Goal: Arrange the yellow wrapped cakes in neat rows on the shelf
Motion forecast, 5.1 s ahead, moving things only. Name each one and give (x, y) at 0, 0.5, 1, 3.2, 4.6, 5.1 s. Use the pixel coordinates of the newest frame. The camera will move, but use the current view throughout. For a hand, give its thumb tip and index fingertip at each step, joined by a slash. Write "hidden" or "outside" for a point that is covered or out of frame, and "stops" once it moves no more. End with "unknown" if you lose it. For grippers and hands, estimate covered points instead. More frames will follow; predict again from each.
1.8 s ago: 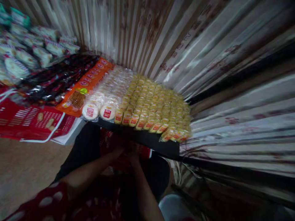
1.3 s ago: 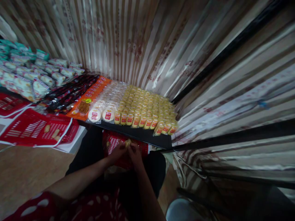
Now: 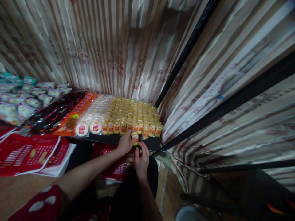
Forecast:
yellow wrapped cake: (135, 139) (141, 132) stops
yellow wrapped cake: hidden hidden hidden hidden (121, 157) (132, 140)
left hand: (134, 138)/(134, 132) (140, 133)/(140, 128) (139, 133)/(139, 128) unknown
right hand: (138, 149)/(138, 143) (144, 143)/(142, 138) (146, 140)/(146, 133) unknown

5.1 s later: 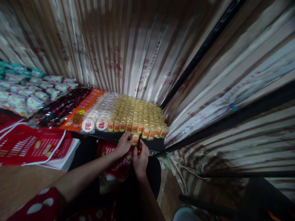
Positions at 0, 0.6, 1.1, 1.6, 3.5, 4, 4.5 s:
yellow wrapped cake: (136, 139) (140, 131) stops
left hand: (133, 140)/(134, 135) (139, 134)/(138, 128) (138, 135)/(138, 135) (138, 133)/(138, 135) unknown
right hand: (137, 148)/(139, 141) (141, 142)/(140, 134) stops

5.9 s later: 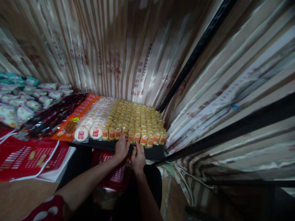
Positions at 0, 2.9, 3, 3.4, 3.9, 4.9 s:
yellow wrapped cake: hidden hidden hidden (120, 164) (120, 164) (124, 138)
left hand: (128, 140)/(128, 138) (117, 163)/(120, 163) (117, 164)/(119, 164) (119, 170)/(117, 172) (117, 171)/(116, 170) (121, 141)/(121, 138)

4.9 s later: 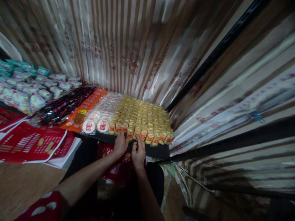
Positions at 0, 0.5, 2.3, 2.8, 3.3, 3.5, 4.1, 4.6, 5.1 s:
yellow wrapped cake: hidden hidden hidden hidden hidden (122, 158) (118, 158) (120, 140) (124, 134)

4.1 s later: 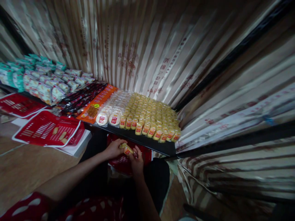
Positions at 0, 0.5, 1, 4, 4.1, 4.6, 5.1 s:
yellow wrapped cake: (127, 150) (130, 134) (134, 129) stops
yellow wrapped cake: hidden hidden hidden hidden hidden (133, 153) (144, 142)
left hand: (123, 149)/(127, 143) (128, 133)/(128, 127) (132, 128)/(132, 122) (127, 148)/(128, 149) (127, 148)/(127, 149) (133, 153)/(134, 149) (142, 144)/(143, 138)
right hand: (130, 153)/(135, 147) (131, 138)/(132, 135) (141, 136)/(140, 130) unknown

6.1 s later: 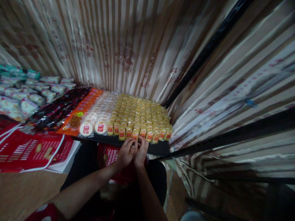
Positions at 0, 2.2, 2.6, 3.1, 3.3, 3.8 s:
yellow wrapped cake: hidden hidden hidden (123, 165) (121, 169) (130, 168)
left hand: (133, 147)/(137, 142) (117, 152)/(117, 153) (117, 155)/(118, 158) (118, 159)/(119, 157) (119, 163)/(118, 162) (127, 172)/(123, 168)
right hand: (138, 141)/(138, 137) (116, 152)/(117, 151) (119, 165)/(119, 155) (125, 168)/(125, 163) (125, 171)/(126, 164) (133, 173)/(136, 164)

